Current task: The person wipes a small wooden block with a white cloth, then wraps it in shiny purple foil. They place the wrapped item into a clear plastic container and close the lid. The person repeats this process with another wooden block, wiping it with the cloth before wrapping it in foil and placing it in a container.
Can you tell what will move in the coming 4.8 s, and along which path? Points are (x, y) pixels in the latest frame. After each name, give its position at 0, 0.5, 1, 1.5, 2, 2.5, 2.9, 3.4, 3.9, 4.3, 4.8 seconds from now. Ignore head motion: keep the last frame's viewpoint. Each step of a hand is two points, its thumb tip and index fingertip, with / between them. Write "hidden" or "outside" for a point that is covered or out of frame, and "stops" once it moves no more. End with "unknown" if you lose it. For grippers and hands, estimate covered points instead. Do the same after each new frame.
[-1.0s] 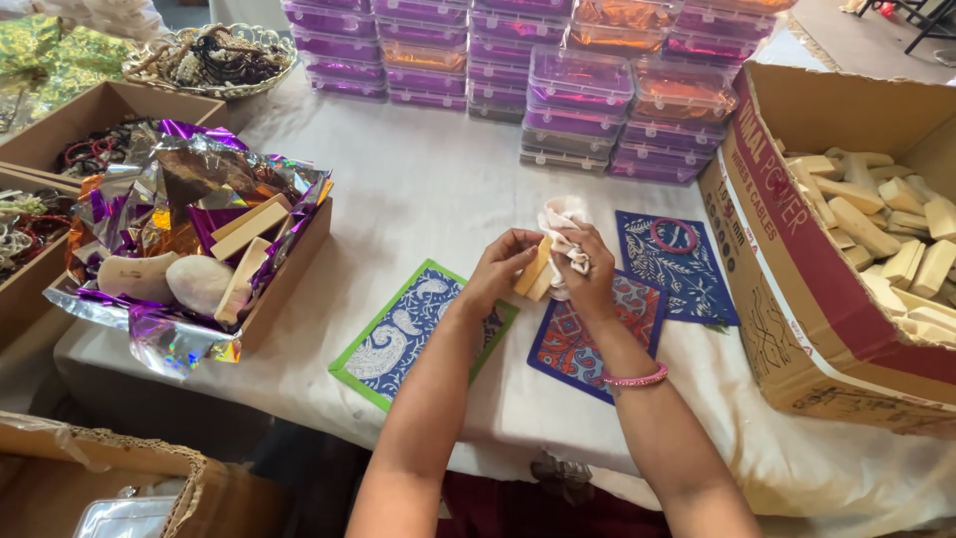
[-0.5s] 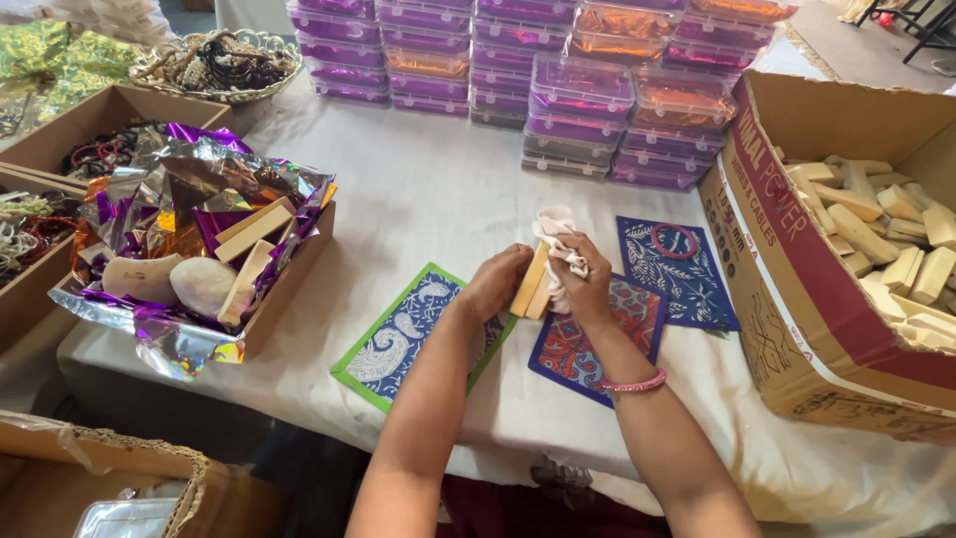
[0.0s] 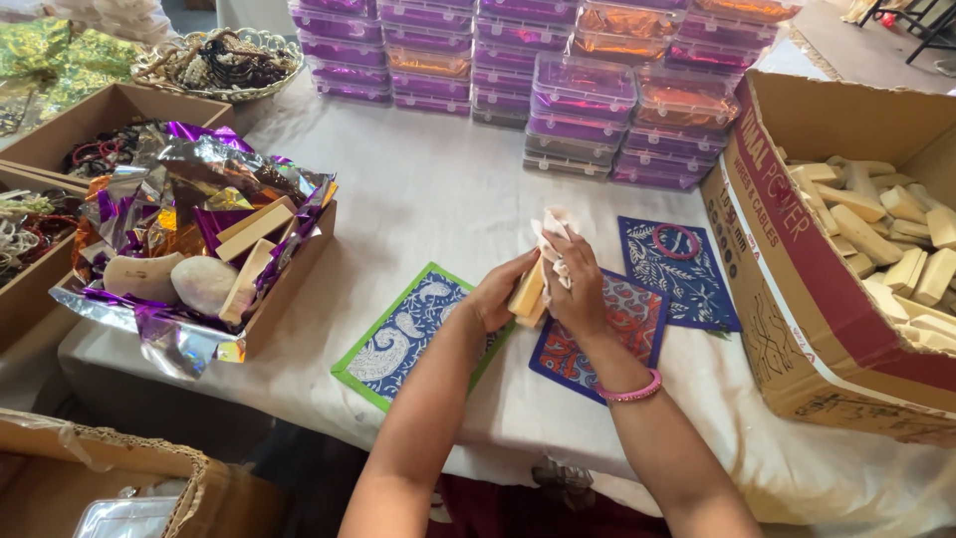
small bunch of pale wooden blocks: (529, 291) (526, 289) (522, 237) (537, 281) (528, 293) (528, 295) (527, 296) (526, 298) (527, 290) (526, 293) (547, 283)
white cloth: (554, 251) (546, 240) (532, 289) (574, 252) (540, 307) (528, 322) (527, 324) (530, 327) (529, 325) (529, 327) (550, 318)
left hand: (536, 251)/(553, 253) (535, 265)/(542, 237) (523, 246)/(502, 205) (544, 258)/(557, 252) (542, 272)/(552, 254) (539, 265)/(548, 246) (538, 272)/(542, 244) (542, 261)/(552, 245) (538, 264)/(551, 247) (537, 262)/(550, 245) (549, 264)/(563, 256)
right hand: (548, 259)/(546, 231) (524, 264)/(522, 233) (527, 291)/(534, 270) (563, 250)/(585, 218) (540, 259)/(551, 225) (518, 275)/(528, 227) (512, 288)/(519, 237) (526, 272)/(537, 231) (523, 272)/(527, 235) (522, 270)/(525, 235) (567, 252)/(587, 210)

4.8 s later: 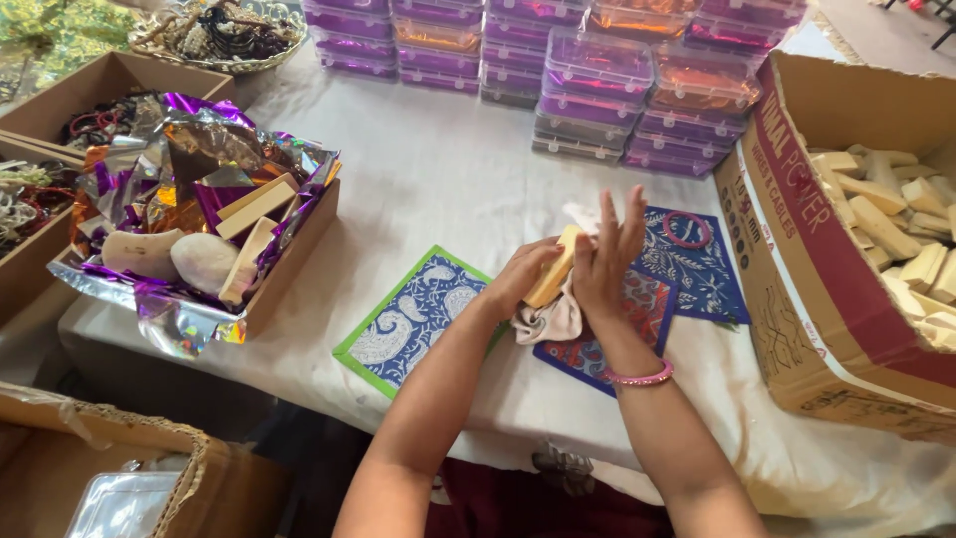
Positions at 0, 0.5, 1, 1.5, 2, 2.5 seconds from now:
small bunch of pale wooden blocks: (554, 267) (540, 233) (508, 234) (541, 218) (561, 266) (556, 266)
white cloth: (557, 303) (542, 309) (530, 286) (519, 259) (598, 233) (592, 232)
left hand: (557, 249)/(572, 241) (541, 247)/(535, 216) (505, 255)/(485, 207) (520, 211)/(543, 214) (560, 248)/(572, 243) (557, 244)/(568, 240)
right hand: (576, 237)/(598, 194) (548, 245)/(551, 223) (548, 290)/(539, 270) (513, 272)/(517, 239) (604, 221)/(610, 208) (587, 228)/(589, 214)

